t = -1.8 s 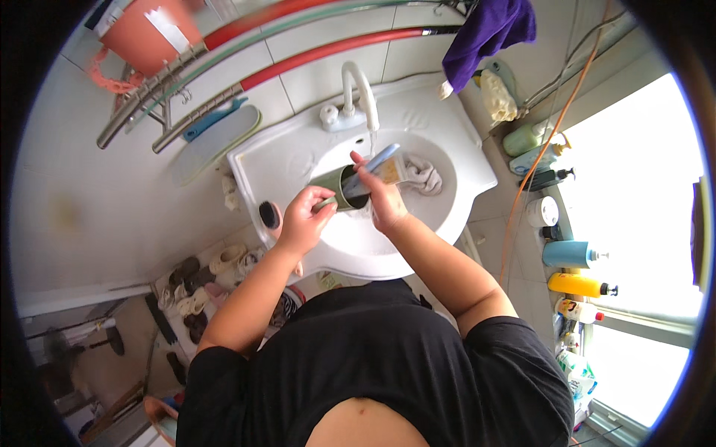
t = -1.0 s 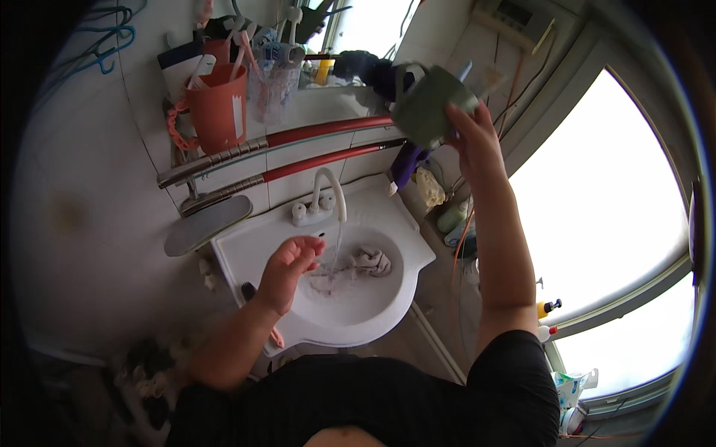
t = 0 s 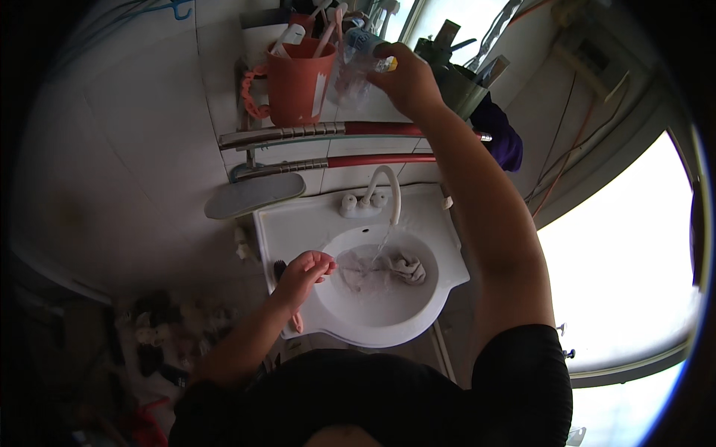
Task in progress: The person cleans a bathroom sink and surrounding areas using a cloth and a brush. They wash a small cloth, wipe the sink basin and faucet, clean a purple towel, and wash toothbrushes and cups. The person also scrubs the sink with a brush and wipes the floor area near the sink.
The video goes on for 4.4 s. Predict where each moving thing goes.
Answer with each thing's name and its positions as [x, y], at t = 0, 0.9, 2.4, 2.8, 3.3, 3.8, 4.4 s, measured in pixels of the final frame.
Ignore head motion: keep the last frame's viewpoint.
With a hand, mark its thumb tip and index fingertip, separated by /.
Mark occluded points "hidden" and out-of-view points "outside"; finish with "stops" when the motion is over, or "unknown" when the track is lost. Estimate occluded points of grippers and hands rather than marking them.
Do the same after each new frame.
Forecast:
clear plastic cup with toiletries: [355, 73] [423, 88] hidden hidden hidden hidden hidden
coral pink mug: [298, 84] [298, 85] [357, 240] [357, 245] [359, 244] [363, 242] [359, 254]
pink toothbrush and white toothpaste tube: [308, 36] [304, 36] [341, 230] [345, 235] [348, 236] [357, 231] [361, 225]
left hand: [325, 261]/[331, 261] [252, 84]/[247, 74] [352, 260]/[345, 254] [349, 260]/[342, 256] [349, 263]/[342, 257] [358, 259]/[353, 256] [357, 245]/[347, 239]
right hand: [368, 79]/[382, 59] [438, 110]/[451, 93] [377, 241]/[363, 232] [378, 250]/[360, 239] [378, 251]/[364, 240] [375, 239]/[367, 236] [364, 244]/[362, 235]

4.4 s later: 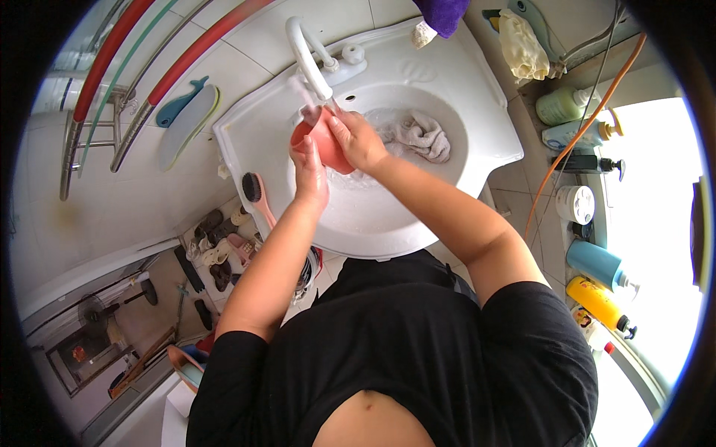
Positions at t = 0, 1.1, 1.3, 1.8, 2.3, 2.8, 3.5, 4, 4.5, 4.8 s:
coral pink mug: [323, 142] [354, 163] [362, 151] [349, 139] [356, 157] [452, 160] [358, 209] [279, 176] [280, 162] [319, 167]
pink toothbrush and white toothpaste tube: [305, 106] [337, 131] [304, 129] [272, 152] [275, 166] [282, 178] [333, 194] [248, 199] [253, 189] [290, 172]
small grey cloth: [418, 136] [418, 136] [418, 136] [418, 136] [418, 136] [418, 136] [418, 136] [400, 179] [497, 112] [469, 114]
left hand: [309, 135]/[310, 123] [346, 129]/[351, 124] [288, 113]/[304, 108] [253, 142]/[262, 132] [269, 158]/[278, 149] [270, 170]/[284, 167] [330, 197]/[332, 194] [237, 189]/[245, 182] [239, 176]/[251, 171] [289, 174]/[289, 173]
right hand: [328, 126]/[332, 110] [358, 130]/[358, 127] [377, 134]/[385, 138] [374, 129]/[366, 131] [386, 151]/[396, 159] [479, 136]/[471, 148] [379, 151]/[391, 150] [412, 179]/[416, 172] [518, 111]/[525, 98] [432, 125]/[438, 111]

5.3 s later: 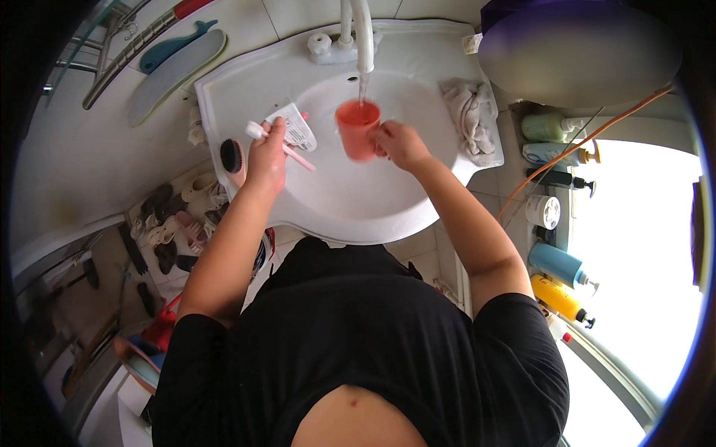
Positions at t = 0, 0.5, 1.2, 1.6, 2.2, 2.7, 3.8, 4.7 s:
coral pink mug: [359, 130] [353, 129] [364, 121] [357, 143] [366, 155] [373, 152] [372, 116] [366, 129]
pink toothbrush and white toothpaste tube: [288, 134] [275, 140] [280, 137] [277, 129] [241, 117] [239, 121] [272, 121] [350, 101]
left hand: [281, 117]/[291, 115] [267, 127]/[278, 124] [256, 118]/[272, 112] [238, 116]/[258, 103] [207, 106]/[224, 89] [208, 111]/[226, 93] [234, 113]/[255, 98] [346, 79]/[356, 81]
right hand: [373, 132]/[378, 142] [373, 139]/[375, 140] [381, 134]/[379, 138] [391, 144]/[383, 153] [382, 179]/[391, 167] [388, 186]/[399, 172] [388, 133]/[386, 135] [383, 146]/[385, 146]

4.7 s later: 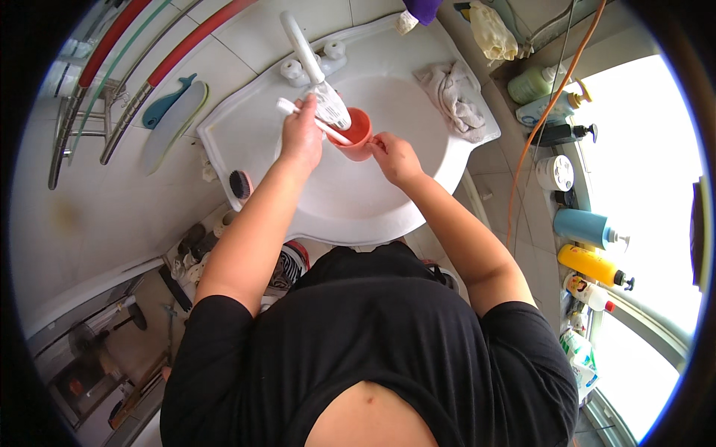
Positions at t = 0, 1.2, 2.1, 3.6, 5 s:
coral pink mug: [352, 134] [356, 161] [272, 140] hidden hidden
pink toothbrush and white toothpaste tube: [323, 112] [279, 137] [216, 112] hidden hidden
small grey cloth: [453, 99] [453, 99] [453, 99] [355, 124] [347, 127]
left hand: [312, 94]/[324, 93] [281, 135]/[290, 129] [217, 185]/[207, 111] [320, 140]/[320, 141] [349, 149]/[329, 111]
right hand: [371, 146]/[375, 146] [362, 147]/[361, 145] [293, 136]/[293, 121] [351, 124]/[357, 127] [337, 119]/[333, 120]

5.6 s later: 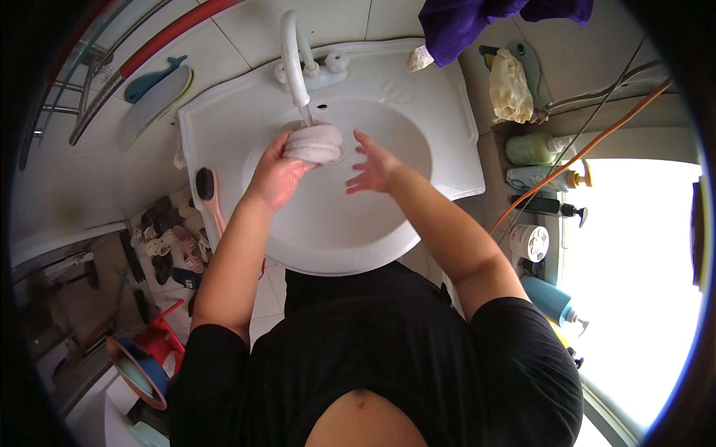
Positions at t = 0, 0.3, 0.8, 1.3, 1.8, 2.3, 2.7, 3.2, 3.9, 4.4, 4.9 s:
small grey cloth: [313, 144] [311, 150] [318, 155] [311, 149] [322, 150] [315, 185] [375, 146] [389, 82] [435, 113] [402, 81] [249, 107]
pink scrub brush with black bristles: [210, 199] [210, 199] [210, 199] [210, 199] [210, 199] [210, 199] [210, 199] [210, 199] [210, 199] [214, 201] [215, 239]
left hand: [306, 154]/[314, 131] [259, 142]/[284, 129] [310, 138]/[303, 122] [294, 126]/[323, 126] [320, 152]/[308, 143] [315, 153]/[338, 150] [338, 153]/[347, 137] [343, 188]/[347, 179] [277, 182]/[276, 173] [226, 217]/[216, 215] [224, 253]/[226, 255]
right hand: [358, 132]/[354, 155] [347, 125]/[324, 131] [346, 115]/[320, 138] [308, 137]/[308, 125] [336, 115]/[316, 125] [314, 179]/[317, 166] [405, 131]/[409, 123] [401, 109]/[401, 83] [416, 136]/[442, 103] [400, 94]/[412, 74] [248, 137]/[250, 110]

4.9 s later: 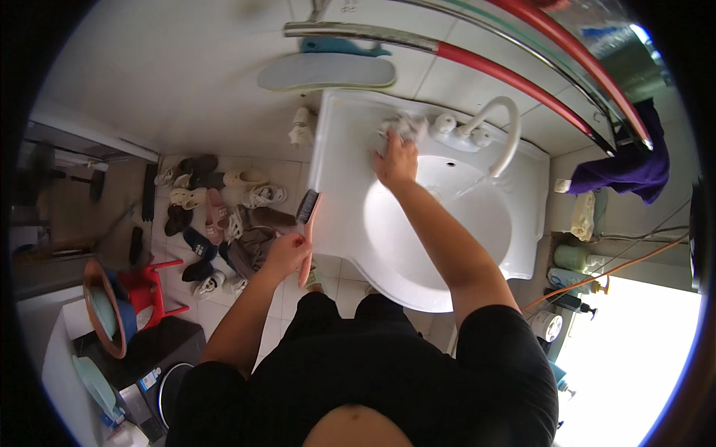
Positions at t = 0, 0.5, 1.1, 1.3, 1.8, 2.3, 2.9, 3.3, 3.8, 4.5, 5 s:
small grey cloth: [399, 131] [346, 111] [357, 231] [439, 276] [531, 238] [493, 231] [389, 167] [489, 190] [382, 213] [460, 212] [456, 202]
pink scrub brush with black bristles: [307, 229] [244, 254] [288, 230] [309, 234] [329, 199] [335, 182] [348, 182] [351, 181] [352, 185] [344, 181] [344, 181]
left hand: [309, 247]/[306, 249] [251, 269]/[253, 266] [284, 237]/[287, 238] [302, 236]/[306, 239] [321, 201]/[317, 203] [329, 192]/[317, 192] [342, 202]/[332, 201] [345, 202]/[335, 201] [349, 204]/[335, 197] [458, 212]/[455, 188] [452, 183]/[453, 182]
right hand: [380, 154]/[393, 132] [332, 145]/[338, 121] [338, 276]/[342, 249] [414, 299]/[435, 280] [513, 248]/[531, 241] [477, 240]/[473, 225] [371, 208]/[375, 180] [482, 221]/[475, 204] [388, 212]/[387, 202] [464, 190]/[467, 194] [476, 144]/[469, 131]

